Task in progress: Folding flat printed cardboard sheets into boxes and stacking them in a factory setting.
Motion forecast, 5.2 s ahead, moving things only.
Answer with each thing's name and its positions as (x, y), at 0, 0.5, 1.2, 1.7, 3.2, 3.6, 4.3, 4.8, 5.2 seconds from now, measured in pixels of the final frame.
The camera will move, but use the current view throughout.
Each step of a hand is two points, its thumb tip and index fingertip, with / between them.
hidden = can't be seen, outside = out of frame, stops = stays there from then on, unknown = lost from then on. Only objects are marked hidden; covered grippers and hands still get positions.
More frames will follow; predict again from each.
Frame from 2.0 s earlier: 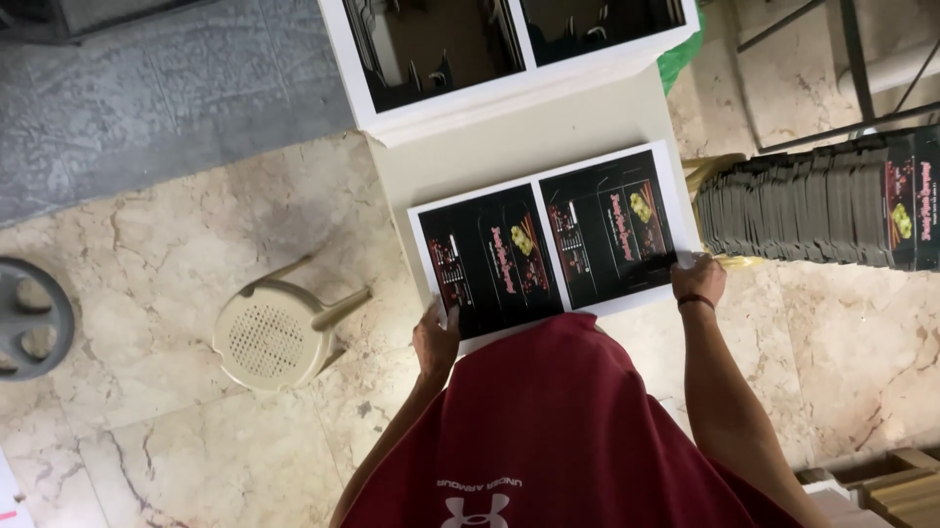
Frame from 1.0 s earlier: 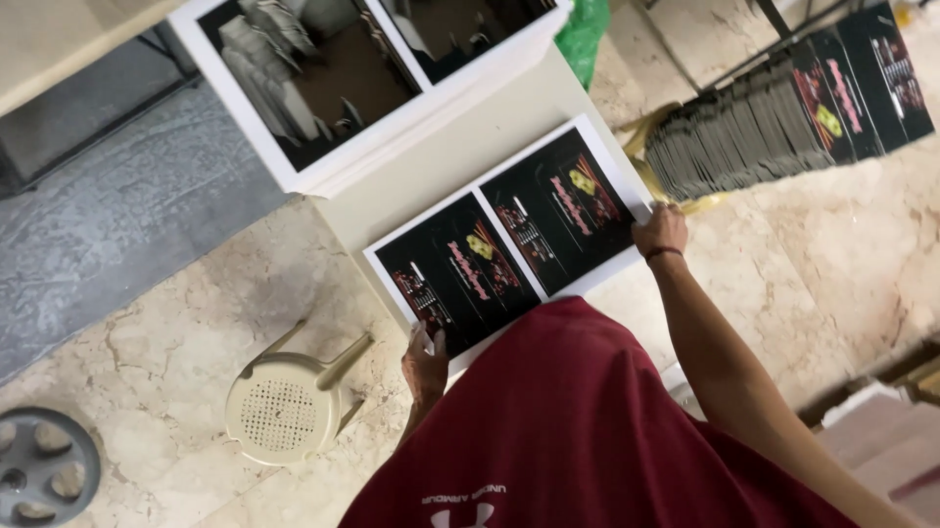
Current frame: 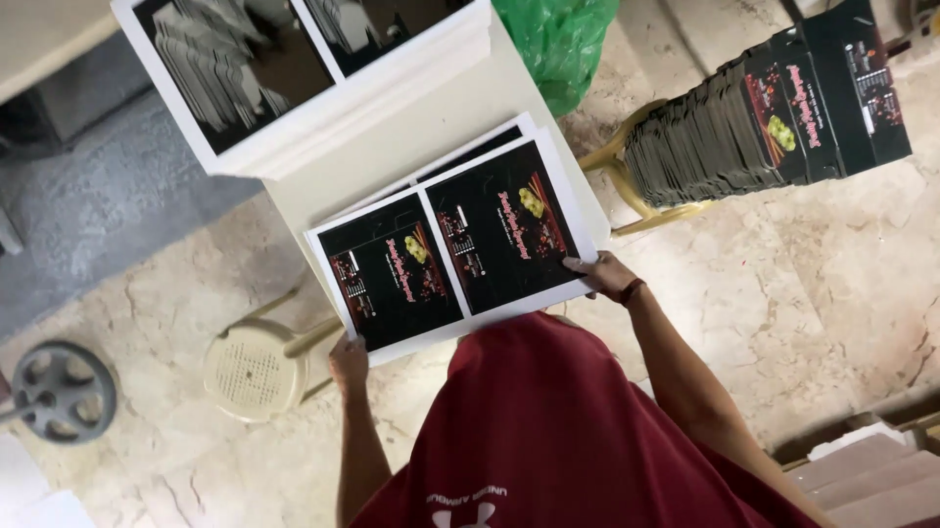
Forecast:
white-bordered printed cardboard sheets: (446, 249) (450, 264) (445, 260) (446, 264) (458, 269) (465, 259) (463, 267) (458, 269) (466, 265)
black printed box blank: (391, 271) (396, 296) (393, 292) (395, 295) (401, 294) (404, 289) (411, 290) (412, 292) (418, 286)
black printed box blank: (502, 226) (498, 233) (497, 228) (498, 235) (512, 236) (518, 229) stops
left hand: (361, 335)/(349, 328) (462, 294)/(413, 278) (548, 248)/(490, 206) (537, 252)/(524, 196) (487, 288)/(521, 240) (491, 296)/(526, 233) (518, 296)/(550, 240) (551, 279)/(550, 218) (546, 268)/(555, 215)
right hand: (565, 261)/(570, 268) (562, 250)/(571, 255) (540, 250)/(577, 237) (543, 215)/(566, 221) (556, 310)/(543, 319) (485, 317)/(490, 313) (532, 290)/(532, 303) (534, 281)/(534, 289) (551, 271)/(541, 280)

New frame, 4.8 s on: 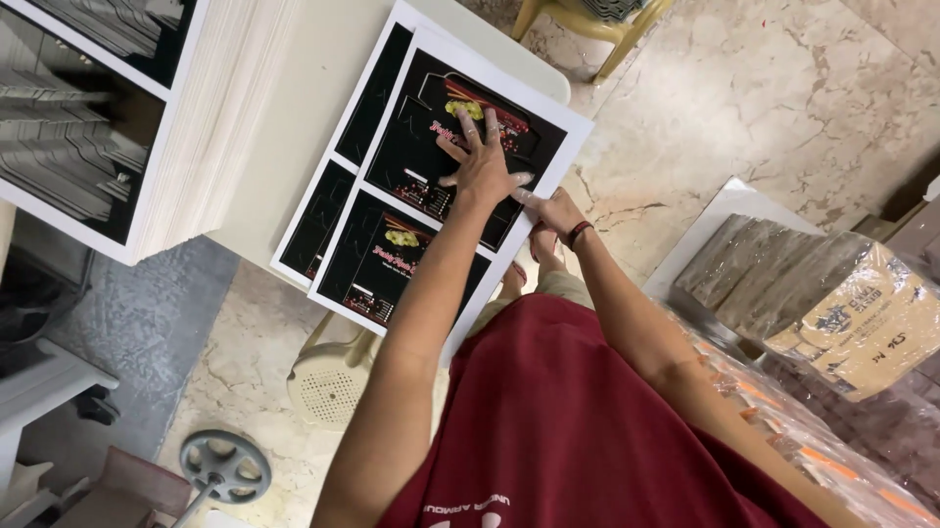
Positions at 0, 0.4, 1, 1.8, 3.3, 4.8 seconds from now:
black printed box blank: (397, 267) (393, 261) (387, 266) (386, 265) (393, 265) (415, 277)
left hand: (525, 178)/(489, 113) (515, 169)/(493, 105) (509, 166)/(494, 105) (511, 166)/(494, 106) (498, 156)/(496, 107) (419, 322)/(412, 266)
right hand: (515, 187)/(522, 194) (518, 170)/(515, 185) (511, 170)/(510, 181) (513, 177)/(524, 187) (511, 173)/(521, 177) (459, 338)/(454, 338)

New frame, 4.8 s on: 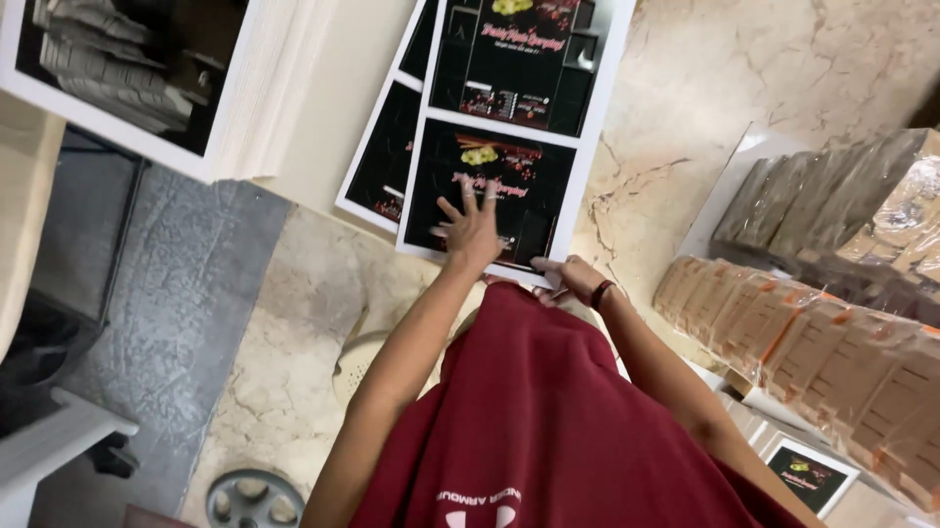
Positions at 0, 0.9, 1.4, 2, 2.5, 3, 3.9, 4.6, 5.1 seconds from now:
white-bordered printed cardboard sheets: (502, 129) (506, 130) (504, 133) (503, 136) (500, 134) (497, 132) (507, 128) (537, 141) (544, 113)
black printed box blank: (489, 201) (491, 199) (489, 199) (487, 202) (483, 203) (479, 201) (487, 203) (528, 208) (629, 132)
black printed box blank: (517, 56) (520, 63) (522, 59) (523, 62) (520, 56) (520, 55) (526, 51) (549, 58) (460, 50)
left hand: (500, 244)/(488, 183) (551, 194)/(505, 141) (556, 197)/(506, 140) (531, 211)/(539, 164) (525, 220)/(540, 172) (521, 220)/(535, 177) (488, 204)/(513, 187) (493, 91)/(468, 91) (498, 200)/(481, 181)
right hand: (539, 264)/(531, 271) (551, 205)/(555, 222) (551, 216)/(555, 228) (543, 200)/(553, 211) (531, 202)/(562, 218) (534, 207)/(543, 211) (540, 197)/(549, 198) (590, 146)/(581, 158) (655, 16)/(663, 17)

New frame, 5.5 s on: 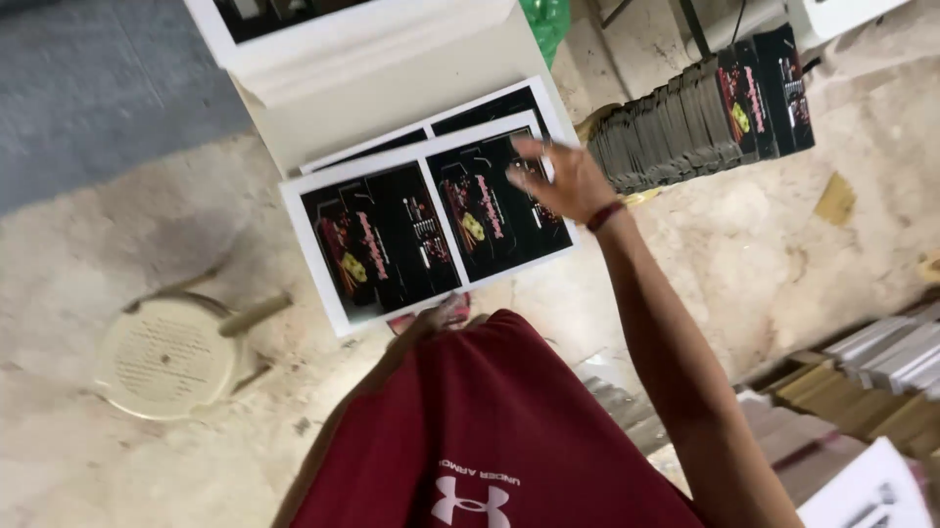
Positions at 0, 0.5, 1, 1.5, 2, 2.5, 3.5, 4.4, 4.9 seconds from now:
black printed box blank: (499, 202) (497, 201) (496, 195) (498, 180) (507, 194) (512, 187) (519, 171) (526, 169) (528, 170)
black printed box blank: (382, 242) (371, 245) (371, 249) (380, 249) (375, 247) (386, 263) (396, 246) (392, 238) (400, 248)
left hand: (456, 314)/(462, 297) (485, 249)/(483, 233) (557, 219)/(516, 180) (545, 212)/(522, 167) (517, 250)/(542, 197) (525, 244)/(549, 193) (512, 233)/(547, 207) (517, 226)/(542, 195) (578, 237)/(568, 208)
right hand: (515, 177)/(520, 148) (566, 235)/(569, 245) (555, 238)/(565, 257) (566, 226)/(584, 241) (545, 236)/(527, 265) (527, 243)/(525, 262) (529, 231)/(529, 253) (543, 226)/(546, 244) (603, 201)/(590, 209)

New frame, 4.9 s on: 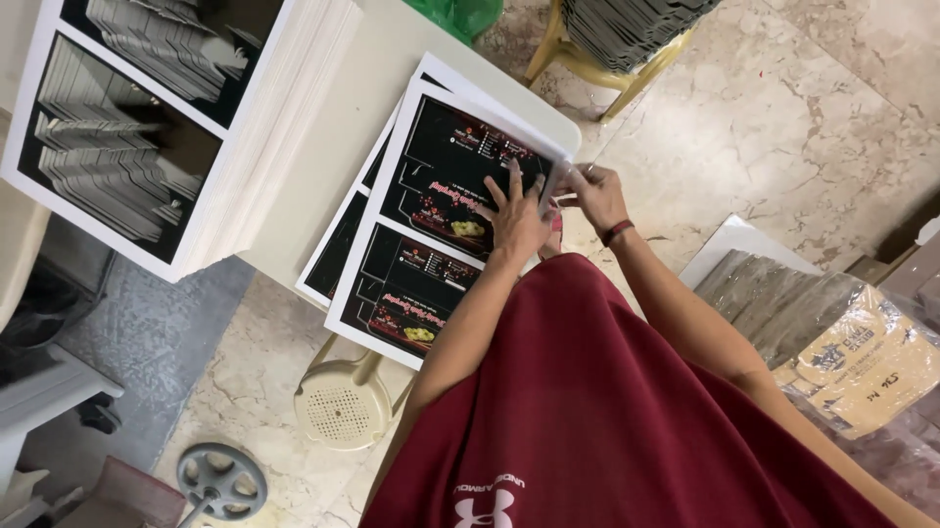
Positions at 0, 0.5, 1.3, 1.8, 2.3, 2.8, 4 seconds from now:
black printed box blank: (470, 176) (464, 174) (588, 143) outside outside outside hidden
left hand: (559, 215)/(537, 182) (545, 209)/(529, 196) (538, 230)/(505, 202) (641, 81)/(613, 53) outside outside (433, 318)/(378, 321)
right hand: (567, 160)/(562, 170) (533, 163)/(546, 152) (623, 164)/(631, 173) outside outside outside (475, 270)/(477, 265)

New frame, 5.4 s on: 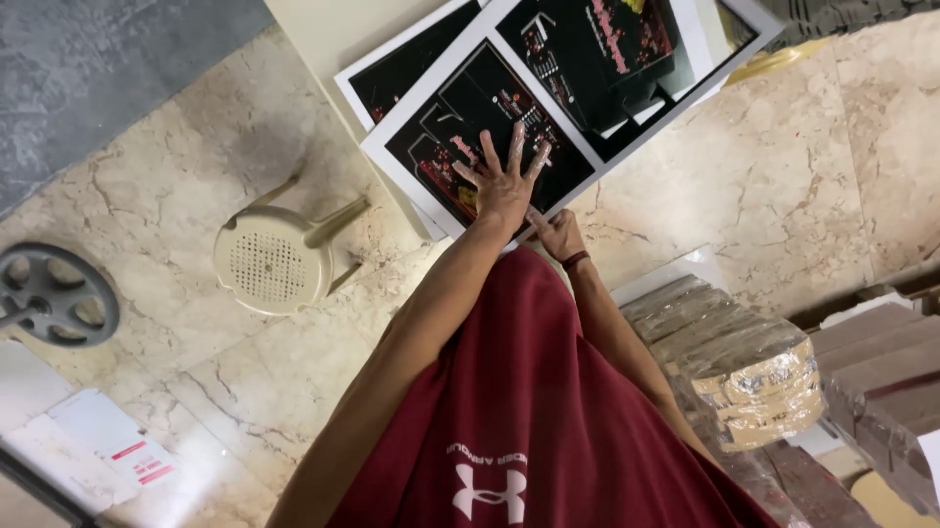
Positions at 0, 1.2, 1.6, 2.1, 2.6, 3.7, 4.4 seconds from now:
white-bordered printed cardboard sheets: (546, 100) (558, 103) (547, 99) (546, 101) (563, 96) (567, 54) outside
black printed box blank: (485, 144) (500, 155) (490, 150) (487, 158) (494, 153) (481, 120) (481, 120)
left hand: (504, 200)/(548, 145) (458, 231)/(431, 204) (496, 206)/(428, 221) (460, 209)/(433, 215) (456, 204)/(415, 207) (437, 181)/(396, 187) outside
right hand: (531, 213)/(532, 235) (611, 199)/(615, 217) (696, 49)/(708, 24) (700, 33)/(714, 18) (735, 12)/outside outside outside

